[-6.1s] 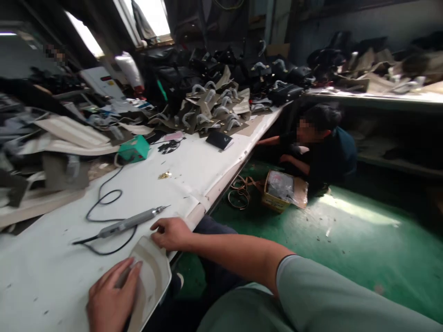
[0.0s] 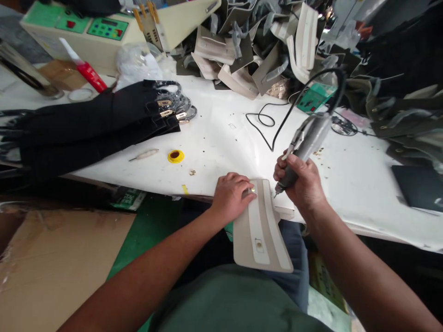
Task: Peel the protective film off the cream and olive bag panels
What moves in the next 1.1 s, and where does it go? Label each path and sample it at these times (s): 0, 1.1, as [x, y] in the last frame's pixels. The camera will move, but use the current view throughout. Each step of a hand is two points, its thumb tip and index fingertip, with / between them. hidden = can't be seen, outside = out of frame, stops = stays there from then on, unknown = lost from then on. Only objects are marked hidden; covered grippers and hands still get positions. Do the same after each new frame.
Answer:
grey electric screwdriver: [302, 149] [292, 160]
right hand: [289, 157]/[288, 160] [259, 164]/[264, 177]

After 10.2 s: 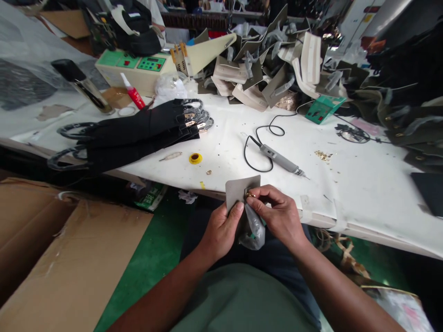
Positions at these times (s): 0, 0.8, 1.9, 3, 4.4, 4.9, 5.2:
cream and olive bag panel with wrapped handle: [244, 210] [251, 218] outside hidden hidden hidden hidden
small gold metal washer plate: [209, 172] [209, 172] [209, 172] [209, 172] [248, 170] [240, 156] [236, 147]
left hand: [243, 205]/[248, 202] [249, 199]/[255, 198] [280, 181]/[272, 183] [269, 192]/[271, 198] [231, 147]/[231, 134] [194, 125]/[190, 112] [193, 125]/[190, 114]
right hand: [250, 200]/[251, 197] [259, 191]/[258, 185] outside [247, 166]/[245, 168] [249, 173]/[246, 175] unknown

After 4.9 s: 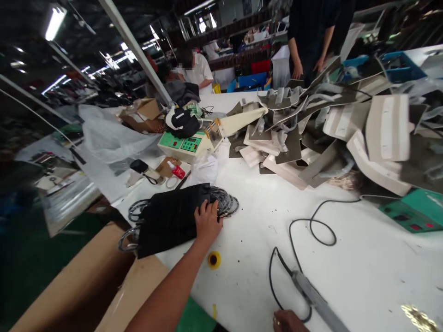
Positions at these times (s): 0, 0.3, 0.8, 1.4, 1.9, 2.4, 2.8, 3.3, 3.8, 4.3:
small gold metal washer plate: [266, 295] [260, 281] [252, 259] [317, 242] outside outside outside stops
pile of small gold screws: [419, 319] [419, 319] [419, 319] [419, 319] [419, 319] [419, 319] [441, 323] outside outside outside
left hand: [220, 217]/[218, 201] [219, 217]/[218, 202] [216, 216]/[219, 199] [219, 212]/[216, 195] outside/[379, 327] outside/[421, 313] outside outside unknown

